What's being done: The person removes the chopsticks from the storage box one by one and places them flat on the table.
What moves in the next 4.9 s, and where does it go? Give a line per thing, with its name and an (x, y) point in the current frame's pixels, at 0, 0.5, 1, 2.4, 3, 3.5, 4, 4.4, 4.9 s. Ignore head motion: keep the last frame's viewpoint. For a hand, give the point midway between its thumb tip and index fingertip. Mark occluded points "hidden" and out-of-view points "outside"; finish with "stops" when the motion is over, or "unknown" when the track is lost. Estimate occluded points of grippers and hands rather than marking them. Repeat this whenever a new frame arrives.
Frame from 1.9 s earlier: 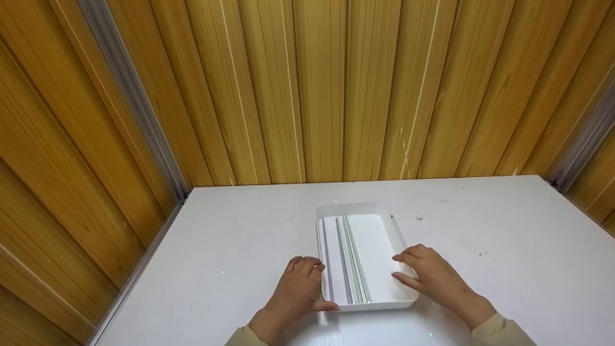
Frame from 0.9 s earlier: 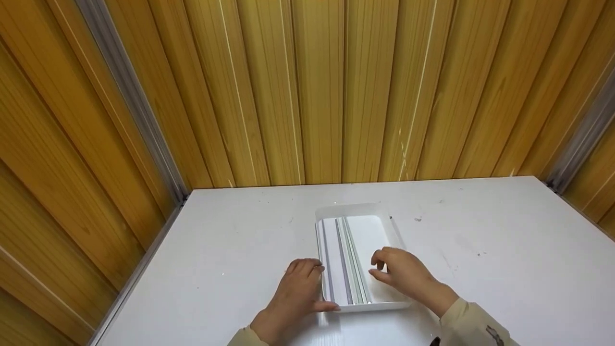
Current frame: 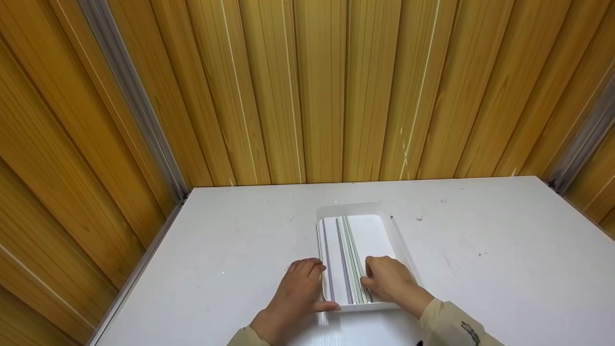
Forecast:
pale green chopstick: (358, 258) (359, 258) (360, 257) (368, 254) (376, 251) (385, 245) (397, 242) (405, 242) (411, 248)
right hand: (373, 283) (374, 284) (374, 284) (381, 276) (390, 273) (402, 269) (414, 268) (423, 269) (429, 274)

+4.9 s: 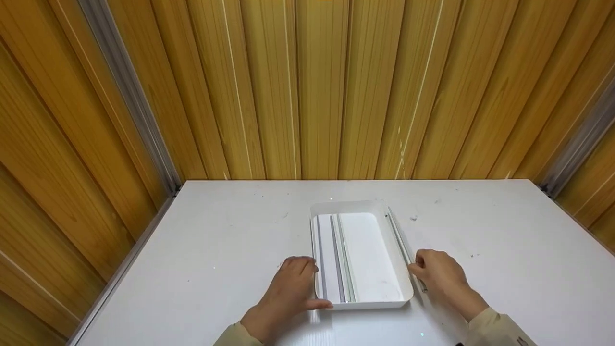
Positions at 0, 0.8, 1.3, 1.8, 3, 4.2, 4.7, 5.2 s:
pale green chopstick: (406, 248) (403, 257) (402, 260) (402, 261) (401, 263) (403, 253) stops
right hand: (422, 274) (420, 284) (417, 284) (417, 284) (420, 279) (407, 261) (396, 264) (382, 267)

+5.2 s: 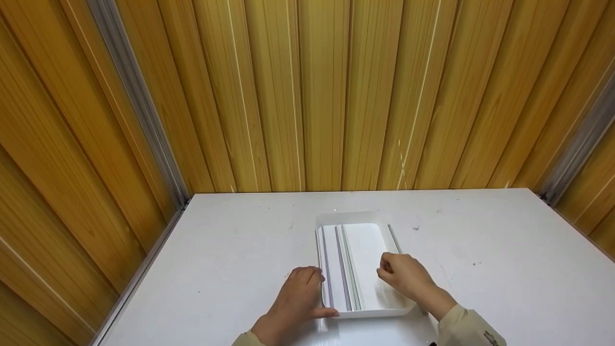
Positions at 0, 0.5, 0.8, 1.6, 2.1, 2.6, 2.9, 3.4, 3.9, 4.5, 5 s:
cream white chopstick: (353, 266) (353, 266) (353, 266) (353, 266) (353, 266) (353, 266) (354, 266) (357, 263) (363, 262) (374, 257) (388, 255)
right hand: (386, 276) (375, 283) (368, 289) (366, 294) (367, 293) (366, 293) (367, 291) (371, 287) (376, 284) (389, 282) (402, 280)

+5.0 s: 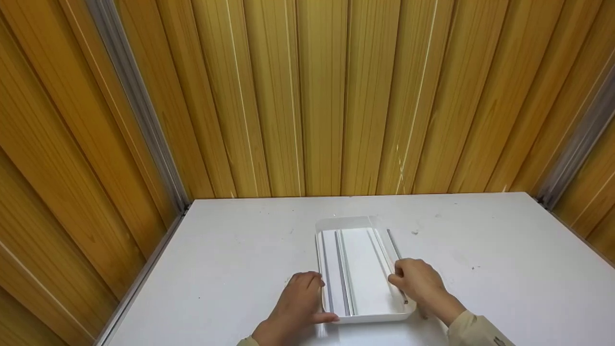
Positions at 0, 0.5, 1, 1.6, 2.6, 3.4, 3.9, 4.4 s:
cream white chopstick: (387, 259) (410, 256) (416, 265) (415, 264) (411, 267) (409, 272) (399, 264) (399, 264)
right hand: (402, 284) (418, 286) (429, 292) (430, 296) (428, 298) (431, 298) (431, 292) (424, 279)

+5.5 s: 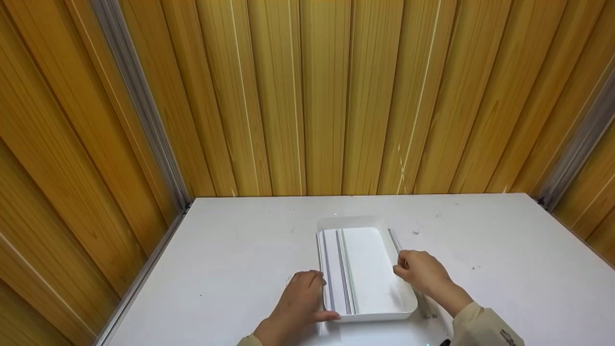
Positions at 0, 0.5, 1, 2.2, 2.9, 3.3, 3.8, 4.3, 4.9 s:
right hand: (403, 275) (390, 277) (377, 283) (363, 294) (362, 294) (362, 294) (363, 294) (362, 293) (368, 290)

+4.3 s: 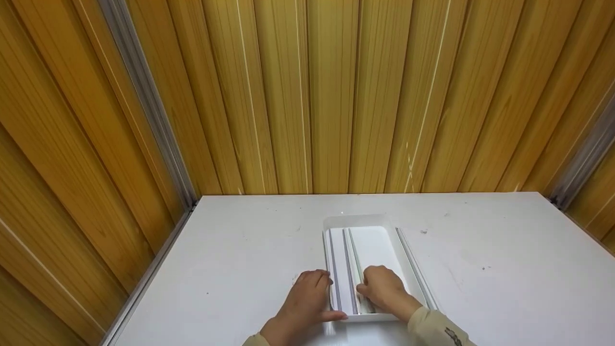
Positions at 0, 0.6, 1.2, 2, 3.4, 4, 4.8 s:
pale green chopstick: (358, 269) (363, 268) (374, 266) (389, 262) (417, 261) (424, 266) (428, 270)
right hand: (370, 293) (375, 290) (385, 286) (401, 283) (430, 285) (437, 289) (442, 292)

